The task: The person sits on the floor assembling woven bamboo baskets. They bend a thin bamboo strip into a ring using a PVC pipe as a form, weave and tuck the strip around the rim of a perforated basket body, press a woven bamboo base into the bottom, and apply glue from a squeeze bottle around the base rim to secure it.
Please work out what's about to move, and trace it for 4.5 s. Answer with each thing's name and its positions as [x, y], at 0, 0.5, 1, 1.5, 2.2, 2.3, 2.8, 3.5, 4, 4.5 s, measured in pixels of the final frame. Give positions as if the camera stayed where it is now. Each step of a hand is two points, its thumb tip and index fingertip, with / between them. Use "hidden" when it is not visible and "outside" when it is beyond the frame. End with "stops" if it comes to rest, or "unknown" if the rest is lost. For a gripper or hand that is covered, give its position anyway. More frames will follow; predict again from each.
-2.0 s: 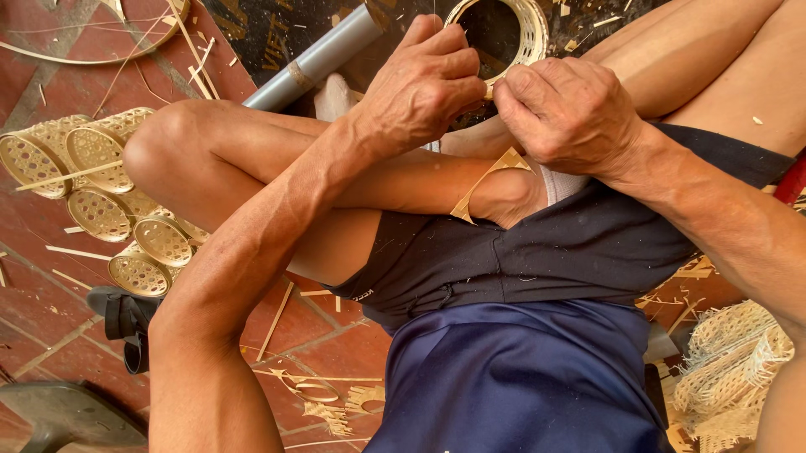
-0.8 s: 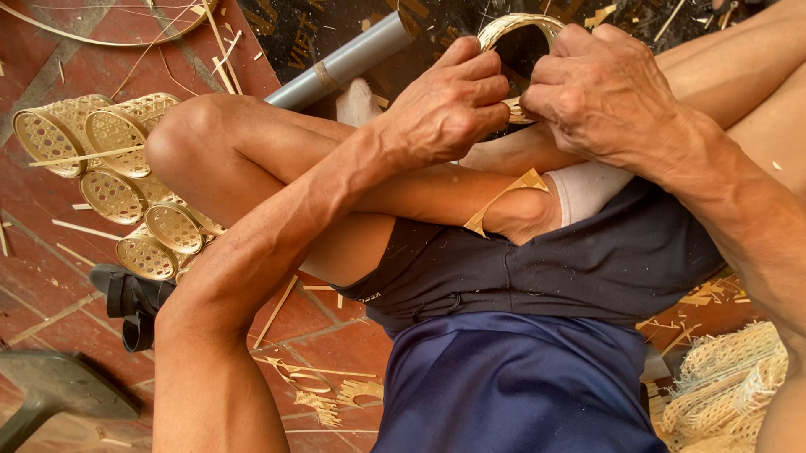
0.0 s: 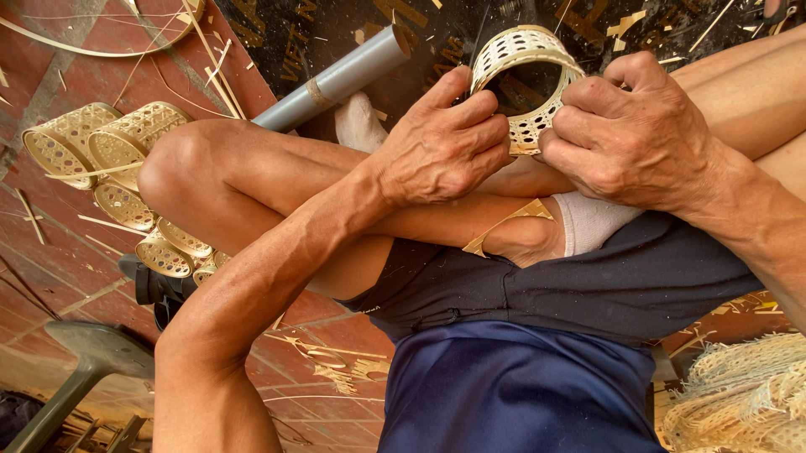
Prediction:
perforated bamboo basket body: [524, 88] [518, 91] [524, 98] [509, 136] [527, 170] stops
curved bamboo rim strip: [524, 55] [515, 76] [521, 69] [519, 79] [641, 103] [684, 108] [757, 139] [773, 168] [706, 209] [718, 222]
red-handled pruning shears: outside outside outside outside outside outside [716, 415] [700, 405] [757, 411] [696, 348]
left hand: [486, 164]/[489, 144] [486, 172]/[487, 153] [483, 174]/[492, 152] [471, 163]/[478, 156] [534, 209]/[544, 200] [572, 202]/[582, 197] [618, 268]/[628, 257] [623, 281]/[631, 273] [620, 282]/[657, 207] [656, 294]/[665, 266]
right hand: [556, 135]/[566, 140] [536, 143]/[572, 153] [528, 163]/[562, 155] [514, 186]/[506, 169] [743, 209]/outside [762, 220]/[793, 209] [656, 293]/[723, 250] [648, 310]/[698, 273] [650, 313]/[683, 275] [654, 290]/[710, 236]

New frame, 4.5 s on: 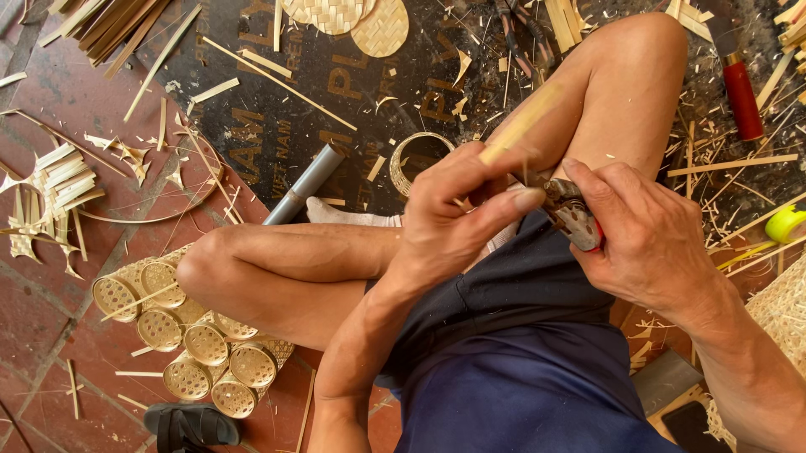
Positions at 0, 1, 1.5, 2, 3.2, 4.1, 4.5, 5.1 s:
curved bamboo rim strip: [523, 122] [337, 125] [273, 126] [453, 195] [426, 141] [436, 151] stops
red-handled pruning shears: [573, 216] [740, 129] [704, 131] [654, 132] hidden hidden hidden hidden
left hand: [527, 193]/[521, 171] [169, 157]/[129, 158] [190, 186]/[192, 165] [410, 290]/[417, 285] [456, 209]/[451, 183] [448, 211]/[448, 208] [440, 238]/[446, 207] [445, 237]/[445, 201]
right hand: [582, 236]/[568, 161] [723, 170]/[734, 104] [677, 146]/[741, 93] [537, 240]/[527, 204] [490, 201]/[478, 192] [482, 215]/[469, 209] [478, 217]/[469, 208] [485, 223]/[471, 212]

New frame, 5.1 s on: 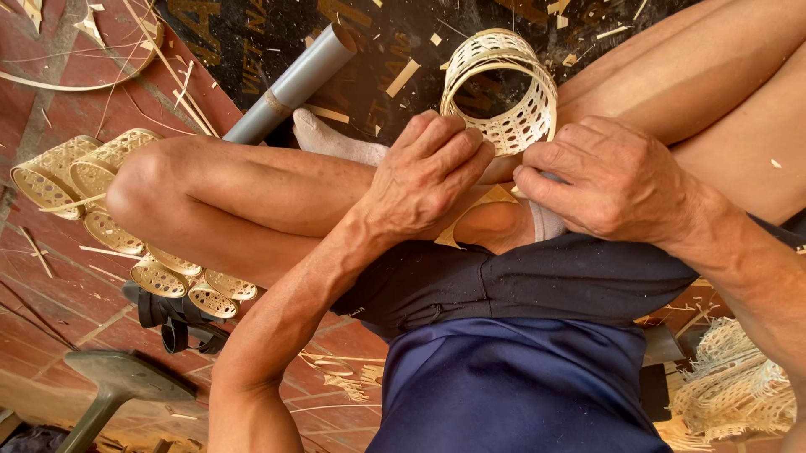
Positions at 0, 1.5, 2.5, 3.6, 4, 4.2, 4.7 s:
curved bamboo rim strip: [500, 63] [498, 30] [512, 69] [505, 116] [503, 122] [504, 124] [507, 81]
left hand: [479, 187]/[492, 142] [485, 169]/[494, 132] [486, 189]/[490, 163] [479, 204]/[478, 186] [487, 198]/[479, 187] [481, 202]/[477, 188] [492, 192]/[494, 177]
right hand: [539, 187]/[526, 171] [531, 135]/[517, 129] [554, 165]/[540, 156] [539, 184]/[538, 167] [536, 184]/[539, 170] [538, 187]/[540, 172] [542, 170]/[532, 152]

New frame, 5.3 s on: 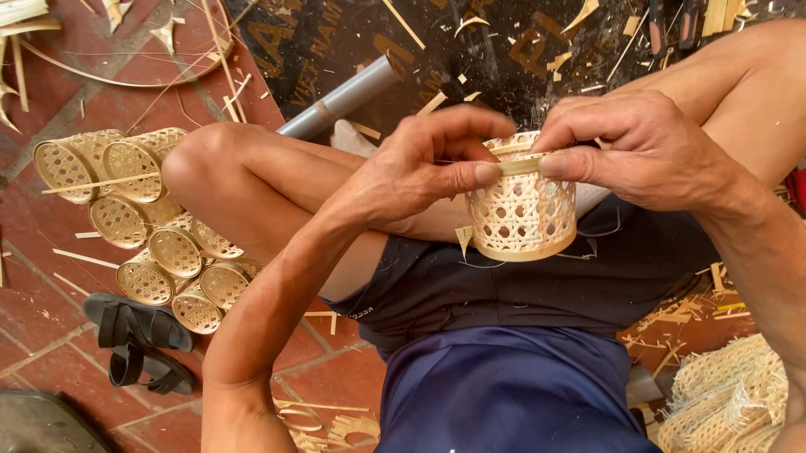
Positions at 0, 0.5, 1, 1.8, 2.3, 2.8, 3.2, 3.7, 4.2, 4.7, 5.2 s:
perforated bamboo basket body: [521, 199] [508, 235] [509, 235] [507, 81] [522, 101] [505, 91] [502, 80] [498, 68] [499, 114] [502, 241] [498, 247]
curved bamboo rim strip: [520, 164] [508, 240] [508, 232] hidden hidden hidden hidden hidden hidden hidden hidden
left hand: [491, 173]/[505, 135] [489, 278]/[509, 245] [488, 268]/[508, 246] [486, 95]/[458, 46] [486, 77]/[490, 52] [469, 98]/[457, 51] [470, 39]/[466, 39] [491, 10]/[485, 10] [475, 67]/[485, 64] [465, 205]/[483, 191] [477, 211]/[491, 199]
right hand: [550, 170]/[544, 165] [549, 255]/[538, 241] [528, 264]/[526, 236] [551, 51]/[557, 63] [540, 63]/[566, 69] [520, 87]/[545, 52] [522, 41]/[539, 32] [488, 22]/outside [506, 72]/[519, 55] [532, 195]/[535, 181] [529, 204]/[522, 188]

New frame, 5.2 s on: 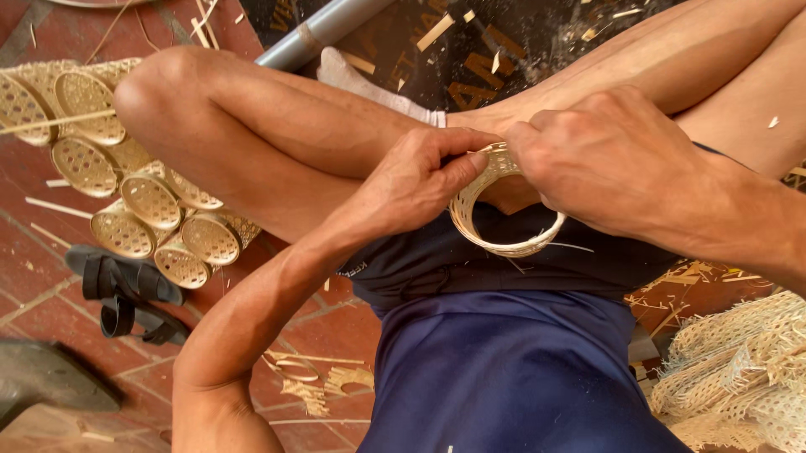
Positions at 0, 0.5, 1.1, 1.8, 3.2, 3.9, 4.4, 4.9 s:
perforated bamboo basket body: [508, 201] [536, 100] [524, 111] outside outside [510, 9] [510, 7] [506, 3]
round woven bamboo base: hidden hidden hidden hidden outside [510, 5] [510, 3] outside
left hand: [486, 159]/[502, 145] [487, 143]/[487, 98] [473, 124]/[474, 85] outside outside [469, 18]/outside [481, 42]/outside [479, 37]/outside
right hand: [547, 151]/[539, 132] [506, 146]/[503, 131] [523, 151]/[519, 111] outside outside [545, 13]/outside [538, 16]/outside outside

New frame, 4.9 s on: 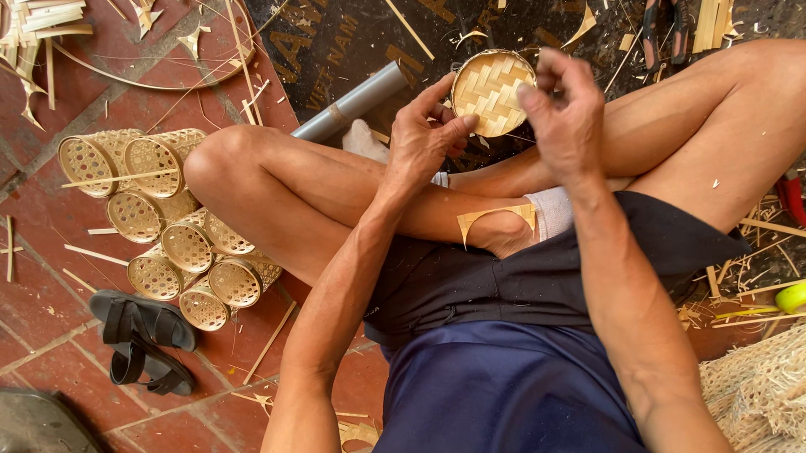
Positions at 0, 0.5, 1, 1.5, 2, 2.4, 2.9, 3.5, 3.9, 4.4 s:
left hand: [473, 120]/[451, 77] [464, 113]/[470, 81] [465, 101]/[471, 74] [468, 95]/[466, 72] [473, 101]/[463, 63] [477, 109]/[460, 62] [479, 112]/[460, 74] [490, 128]/[461, 79] [489, 129]/[458, 75] [490, 86]/[478, 63]
right hand: [520, 80]/[537, 53] [552, 60]/[519, 47] [543, 53]/[542, 28] [533, 97]/[546, 85] [534, 98]/[541, 90] [519, 96]/[539, 96] [508, 98]/[535, 67] [497, 107]/[531, 77] [497, 120]/[531, 65] [497, 69]/[505, 49]

